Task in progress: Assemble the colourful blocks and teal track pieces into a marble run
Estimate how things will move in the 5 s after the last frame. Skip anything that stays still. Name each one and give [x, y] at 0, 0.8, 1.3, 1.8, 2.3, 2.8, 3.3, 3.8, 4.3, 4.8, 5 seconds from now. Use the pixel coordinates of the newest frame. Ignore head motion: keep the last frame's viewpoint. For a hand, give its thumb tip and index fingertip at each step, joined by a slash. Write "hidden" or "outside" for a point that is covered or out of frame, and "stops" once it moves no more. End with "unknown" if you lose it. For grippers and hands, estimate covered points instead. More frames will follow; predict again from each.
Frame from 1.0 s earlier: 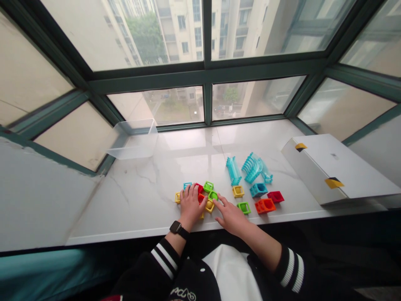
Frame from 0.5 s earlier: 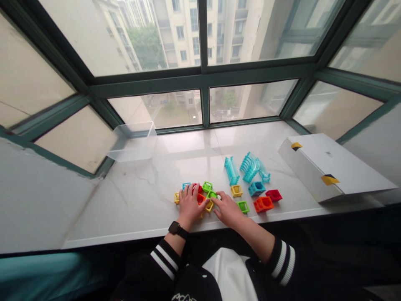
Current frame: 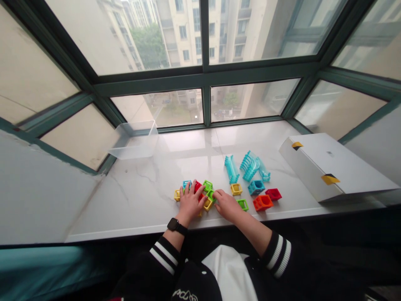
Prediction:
green cube block: [212, 196] [221, 193] [232, 200] [232, 205] [234, 207] [243, 204] [252, 195] [246, 201] stops
left hand: [206, 197]/[205, 187] [204, 196]/[201, 188] [205, 196]/[204, 187] [228, 212]/[226, 197] [231, 211]/[229, 199] [236, 214]/[234, 198] [238, 215]/[237, 199] [243, 213]/[239, 199] stops
right hand: [216, 204]/[213, 199] [225, 201]/[224, 185] [236, 208]/[233, 194] [236, 211]/[233, 195] [239, 211]/[233, 196] [241, 209]/[236, 196] [254, 201]/[248, 188] [249, 206]/[243, 196] stops

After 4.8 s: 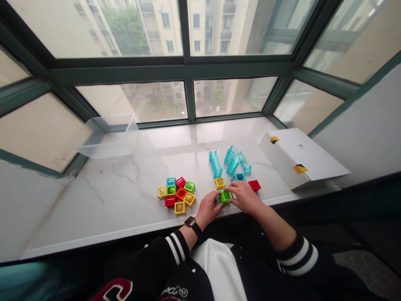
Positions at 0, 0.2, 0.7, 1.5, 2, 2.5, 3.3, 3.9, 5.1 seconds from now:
yellow cube block: [190, 199] [190, 199] [190, 199] [190, 199] [190, 199] [190, 202] [197, 197] [209, 191] [222, 187]
left hand: [224, 205]/[224, 194] [224, 205]/[224, 194] [223, 206]/[221, 192] [171, 195]/[169, 186] [187, 190]/[185, 183] [186, 190]/[184, 188] [186, 190]/[184, 190] [192, 196]/[192, 181] [219, 181]/[217, 182]
right hand: [229, 200]/[224, 192] [229, 199]/[224, 192] [230, 199]/[224, 191] [211, 200]/[204, 196] [195, 213]/[190, 202] [197, 211]/[193, 203] [200, 204]/[204, 197] [216, 198]/[217, 181] [223, 190]/[215, 181]

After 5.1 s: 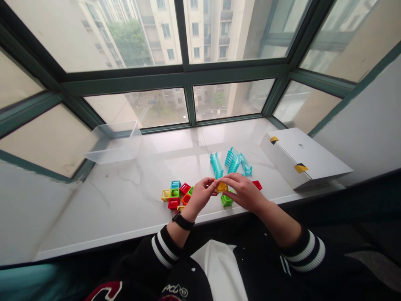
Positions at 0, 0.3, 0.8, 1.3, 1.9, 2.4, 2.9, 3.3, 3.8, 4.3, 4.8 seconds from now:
yellow cube block: [222, 186] [226, 179] [228, 177] [221, 177] [220, 180] [220, 180] [221, 179] [221, 179] [220, 179] [221, 181] [217, 182]
left hand: [219, 181]/[218, 182] [215, 179]/[216, 176] [220, 190]/[218, 180] [220, 189]/[219, 182] [219, 189]/[219, 183] [219, 190]/[219, 183] [220, 189]/[219, 182] [221, 189]/[218, 183] [220, 189]/[218, 181] [179, 191]/[180, 186] [174, 198]/[174, 191]
right hand: [223, 190]/[216, 182] [231, 184]/[223, 175] [238, 182]/[230, 174] [228, 182]/[224, 176] [226, 184]/[222, 178] [225, 184]/[222, 179] [225, 184]/[222, 180] [224, 184]/[222, 180] [224, 183]/[222, 180] [226, 184]/[221, 179] [212, 190]/[208, 186]

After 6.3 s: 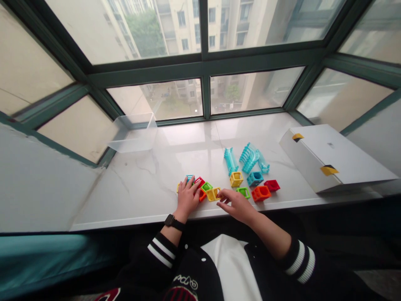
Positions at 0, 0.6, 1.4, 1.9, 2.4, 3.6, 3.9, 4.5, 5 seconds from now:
yellow cube block: [213, 195] [214, 190] [220, 197] [238, 186] [258, 180] [238, 172] stops
left hand: [198, 189]/[202, 181] [205, 193]/[204, 182] [217, 198]/[216, 191] [224, 186]/[223, 181] [233, 185]/[232, 174] stops
right hand: [218, 203]/[218, 200] [221, 206]/[216, 196] [223, 203]/[217, 189] [240, 194]/[237, 178] [259, 188]/[259, 175] [242, 177]/[234, 167] stops

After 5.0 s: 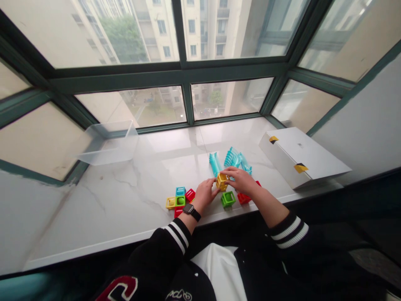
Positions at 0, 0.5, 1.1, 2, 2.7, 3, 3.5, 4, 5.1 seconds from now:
green cube block: [199, 201] [199, 201] [199, 201] [199, 200] [199, 197] [201, 194] [201, 199] [197, 204] [237, 190]
left hand: [219, 189]/[219, 181] [188, 189]/[190, 184] [170, 203]/[170, 196] [192, 204]/[194, 194] [190, 203]/[194, 195] [190, 203]/[193, 192] [189, 202]/[191, 192] [191, 201]/[196, 196] [212, 200]/[211, 195]
right hand: [227, 181]/[219, 174] [227, 181]/[220, 173] [218, 189]/[212, 183] [203, 221]/[196, 205] [205, 210]/[200, 202] [208, 210]/[203, 200] [208, 217]/[203, 205] [210, 212]/[205, 200] [244, 198]/[239, 183]

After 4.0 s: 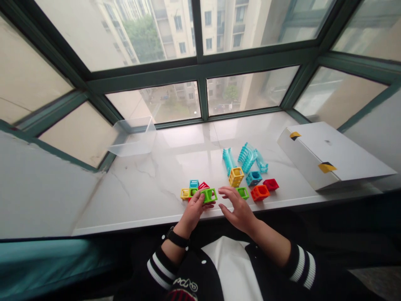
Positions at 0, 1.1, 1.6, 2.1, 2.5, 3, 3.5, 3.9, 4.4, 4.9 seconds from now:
green cube block: [209, 196] [251, 185] [256, 188] [247, 189] [243, 191] stops
left hand: [204, 193]/[209, 189] [225, 193]/[224, 189] [241, 201]/[238, 186] [239, 200]/[239, 188] stops
right hand: [222, 204]/[217, 193] [258, 193]/[254, 178] [262, 194]/[257, 180] [255, 193]/[247, 182] [251, 193]/[241, 184] stops

